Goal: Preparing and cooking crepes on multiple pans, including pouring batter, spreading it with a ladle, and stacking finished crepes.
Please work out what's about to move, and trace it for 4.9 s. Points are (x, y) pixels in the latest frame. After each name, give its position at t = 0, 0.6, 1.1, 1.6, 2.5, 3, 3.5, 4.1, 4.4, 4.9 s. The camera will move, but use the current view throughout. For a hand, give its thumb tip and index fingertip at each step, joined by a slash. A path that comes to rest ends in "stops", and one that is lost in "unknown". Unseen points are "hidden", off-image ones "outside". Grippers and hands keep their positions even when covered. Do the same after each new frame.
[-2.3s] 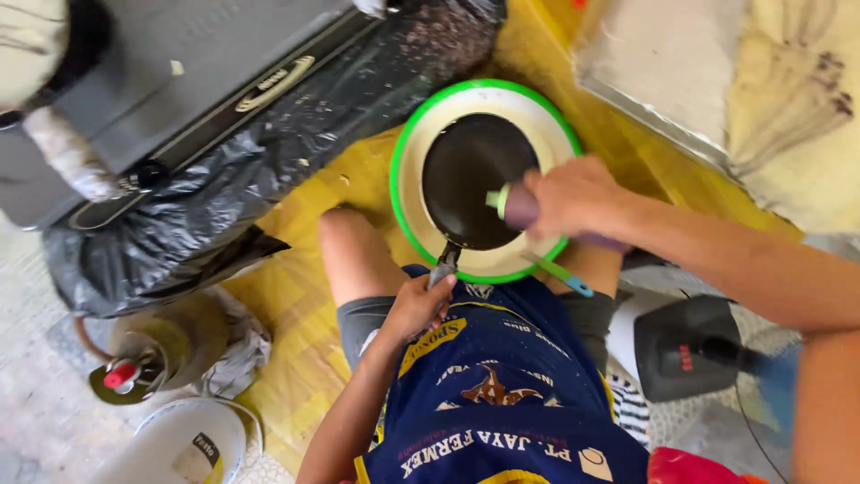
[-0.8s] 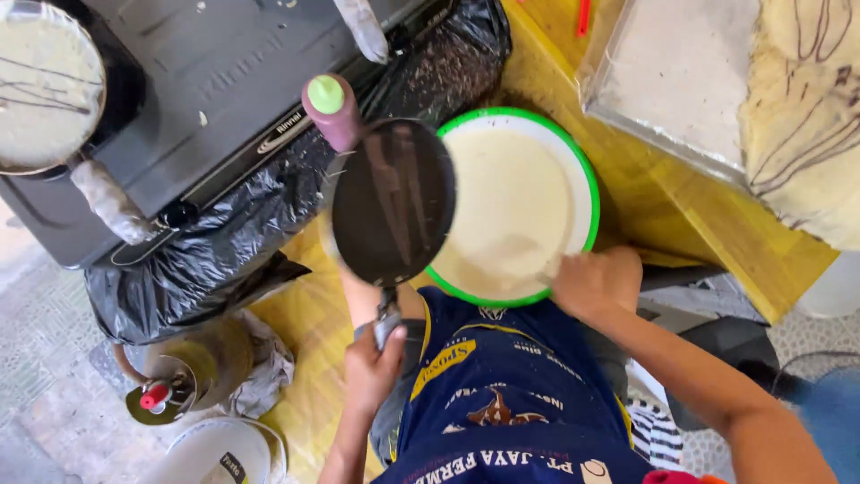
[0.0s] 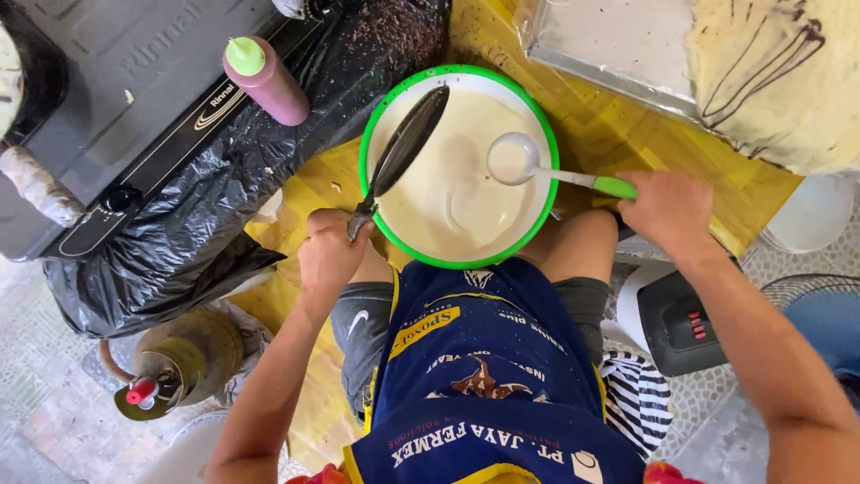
small black frying pan with wrapped handle: (410, 141) (410, 122) (430, 113) (497, 155) (451, 136) (452, 161) (451, 148) (388, 42) outside outside
ladle with green handle: (558, 175) (511, 140) (519, 141) (543, 150) (544, 202) (525, 226) (540, 233) stops
left hand: (376, 227)/(347, 241) (386, 202)/(387, 231) (427, 229)/(432, 244) (458, 214)/(449, 243) (397, 218)/(361, 223) (396, 215)/(382, 233) (394, 230)/(377, 236) (376, 149)/(386, 174) outside outside
right hand: (625, 201)/(624, 190) (586, 190)/(572, 160) (604, 195)/(589, 164) (601, 208)/(603, 178) (590, 229)/(587, 221) (557, 240)/(548, 236) (548, 193)/(555, 193) outside outside (754, 119)/(734, 101)

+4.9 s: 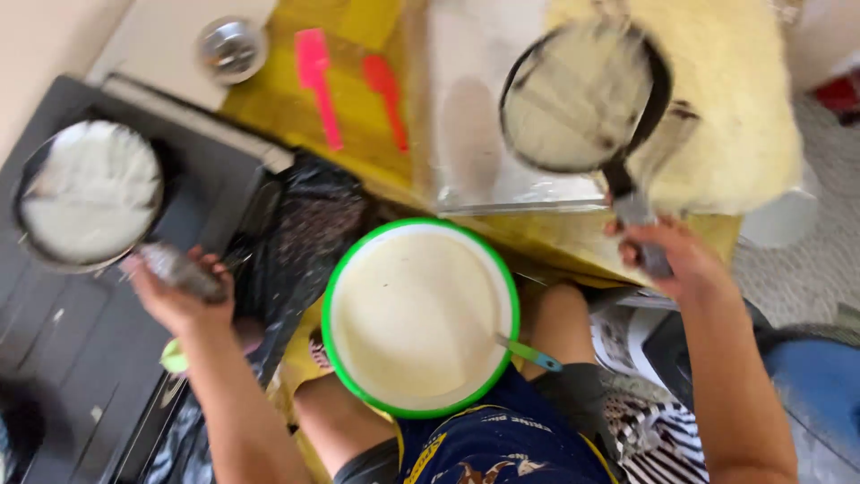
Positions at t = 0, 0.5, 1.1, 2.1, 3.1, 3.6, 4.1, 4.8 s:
small black frying pan with wrapped handle: (585, 97) (628, 31) (261, 218) (382, 357) (173, 460) (254, 399) (371, 332) (358, 319)
squeeze bottle with green cap: (208, 347) (208, 347) (208, 347) (445, 354) (235, 341) (183, 349) stops
ladle with green handle: (517, 348) (517, 348) (517, 348) (517, 348) hidden hidden (492, 297) (424, 334)
thin crepe with chocolate lines: (580, 97) (623, 80) (595, 81) stops
left hand: (132, 268)/(180, 251) (328, 363)/(382, 362) (436, 350)/(388, 305) (391, 456)/(398, 472) outside outside (373, 429)/(353, 453) (340, 397)/(350, 416)
right hand: (634, 230)/(614, 209) (679, 131)/(688, 83) (410, 302)/(405, 309) (425, 389)/(419, 329) (237, 379)/(224, 318) (419, 345)/(420, 321) (533, 309)/(524, 300) (507, 365)/(481, 346)

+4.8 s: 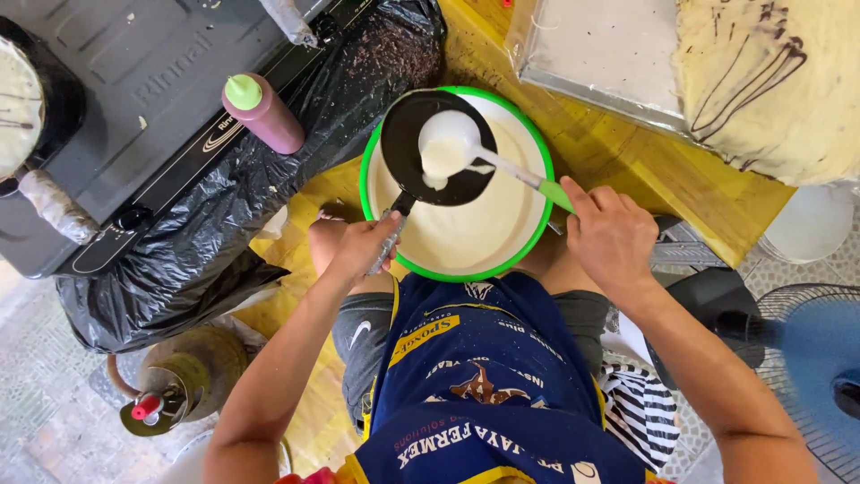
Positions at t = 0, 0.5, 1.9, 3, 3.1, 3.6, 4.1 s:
small black frying pan with wrapped handle: (438, 148) (418, 140) (522, 151) (472, 159) (472, 160) (457, 139) (453, 154)
ladle with green handle: (508, 167) (499, 125) (571, 134) (532, 231) (527, 235) (548, 246) (568, 257)
left hand: (396, 215)/(395, 241) (389, 231)/(407, 255) (481, 263)/(479, 274) (405, 228)/(384, 235) (412, 224)/(388, 233) (427, 243)/(405, 243) (447, 256)/(438, 271)
right hand: (581, 211)/(566, 183) (579, 178)/(558, 148) (639, 191)/(626, 158) (563, 251)/(560, 254) (557, 258)/(550, 250) (517, 284)/(520, 278) unknown

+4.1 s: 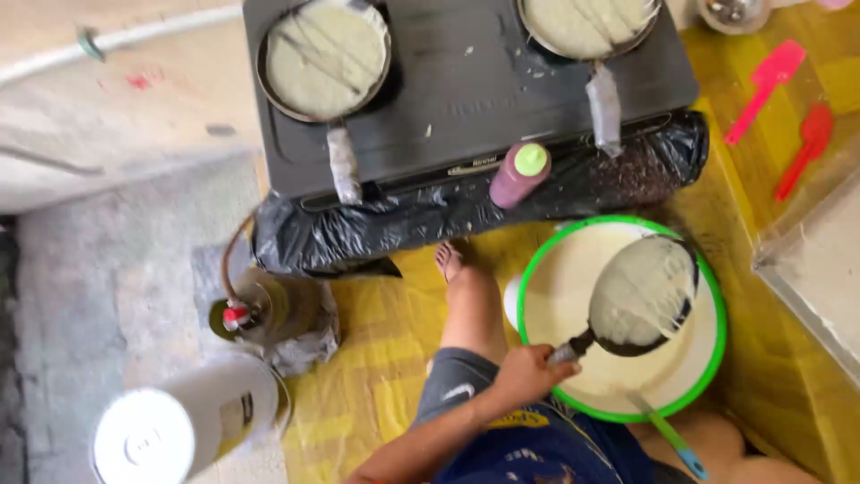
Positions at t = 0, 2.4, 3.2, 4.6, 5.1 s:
small black frying pan with wrapped handle: (644, 296) hidden (326, 61) stops
small black frying pan with wrapped handle: (324, 58) outside (390, 254) (420, 211) (449, 222)
squeeze bottle with green cap: (519, 175) (519, 175) (512, 178) (595, 207) (524, 171)
ladle with green handle: (658, 423) (658, 423) (658, 423) (658, 423) (673, 396)
thin crepe with chocolate lines: (324, 58) outside hidden outside outside
thin crepe with chocolate lines: (644, 292) hidden (326, 61) stops
left hand: (572, 370)/(547, 372) (456, 334)/(447, 327) (428, 386)/(417, 394) (434, 353)/(429, 352) (456, 369)/(451, 365)

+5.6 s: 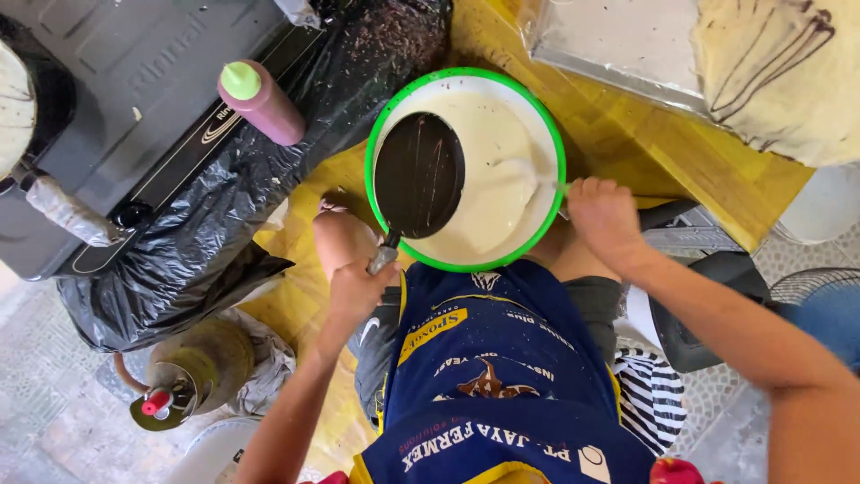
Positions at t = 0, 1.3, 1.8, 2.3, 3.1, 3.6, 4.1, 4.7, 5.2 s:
small black frying pan with wrapped handle: (419, 175) (405, 123) (480, 152) (492, 146) (473, 148) (454, 148) (397, 152) (400, 181) (398, 187)
ladle with green handle: (548, 183) (494, 134) (516, 157) (559, 147) (531, 221) (536, 239) (556, 243) stops
left hand: (398, 266)/(375, 281) (413, 235)/(420, 246) (445, 211)/(438, 237) (449, 239)/(432, 255) (394, 232)/(364, 231) (394, 221)/(374, 231) (395, 252)/(380, 261) (400, 283)/(398, 295) (398, 288)/(395, 301)
right hand: (589, 196)/(588, 193) (576, 188)/(561, 153) (579, 209)/(578, 178) (609, 210)/(617, 181) (574, 243)/(562, 232) (548, 262)/(538, 235) (348, 95)/(331, 69) outside outside

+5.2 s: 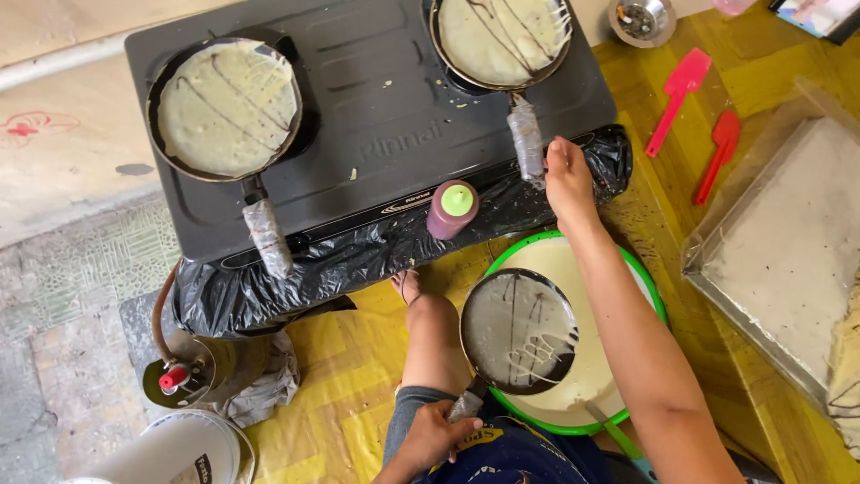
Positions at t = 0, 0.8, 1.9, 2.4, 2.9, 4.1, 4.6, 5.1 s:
small black frying pan with wrapped handle: (226, 109) (226, 109) (226, 109) (226, 109) (226, 109) (616, 214) outside outside
small black frying pan with wrapped handle: (519, 331) (595, 366) (554, 383) (525, 372) (498, 390) (251, 132) hidden hidden
thin crepe with chocolate lines: (227, 109) (227, 109) (227, 109) (227, 109) (227, 109) (613, 213) outside outside
left hand: (476, 424)/(465, 433) (527, 465)/(513, 469) outside (487, 483)/(476, 479) outside (265, 222)/(278, 235) unknown
right hand: (555, 148)/(554, 144) outside outside/(659, 481) (624, 482)/(665, 475) (583, 482)/(579, 440) (688, 419)/(641, 365) outside outside

